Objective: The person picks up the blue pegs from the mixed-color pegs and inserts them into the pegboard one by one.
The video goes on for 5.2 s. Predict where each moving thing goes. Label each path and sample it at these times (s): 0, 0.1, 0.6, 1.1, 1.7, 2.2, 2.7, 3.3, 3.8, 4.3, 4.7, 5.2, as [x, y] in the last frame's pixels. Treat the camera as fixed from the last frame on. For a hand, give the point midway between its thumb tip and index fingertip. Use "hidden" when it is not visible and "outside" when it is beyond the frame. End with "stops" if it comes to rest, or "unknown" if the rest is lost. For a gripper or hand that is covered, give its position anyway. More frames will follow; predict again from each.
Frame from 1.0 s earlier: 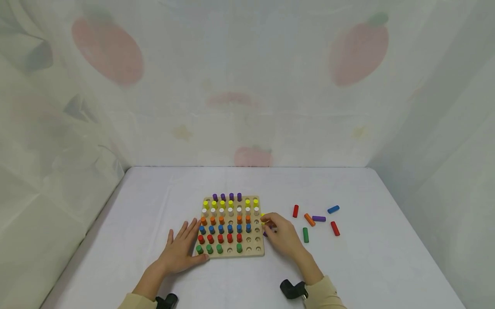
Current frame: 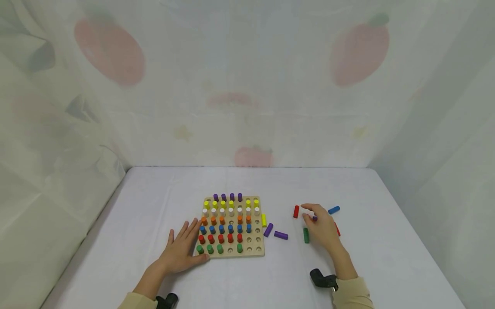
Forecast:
blue peg: [334, 209] [334, 209] [334, 209] [334, 210] [333, 210] [332, 211] [331, 212] [329, 208] [316, 206] [302, 209] [291, 212] [276, 216]
right hand: [298, 212] [302, 210] [320, 207] [327, 209] [328, 211] [326, 211] [326, 212] [322, 208] [310, 208] [295, 212] [285, 215] [269, 219]

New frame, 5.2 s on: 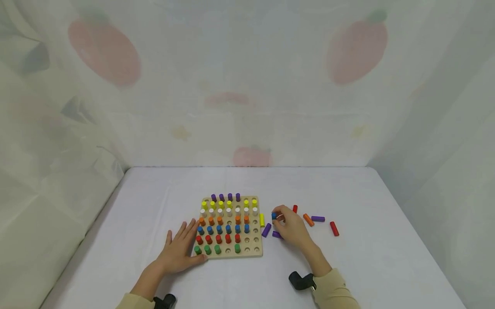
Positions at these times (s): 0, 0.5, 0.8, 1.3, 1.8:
blue peg: [274, 216] [261, 221] [258, 224] [256, 225] hidden
right hand: [267, 219] [254, 224] [250, 226] [249, 228] unknown

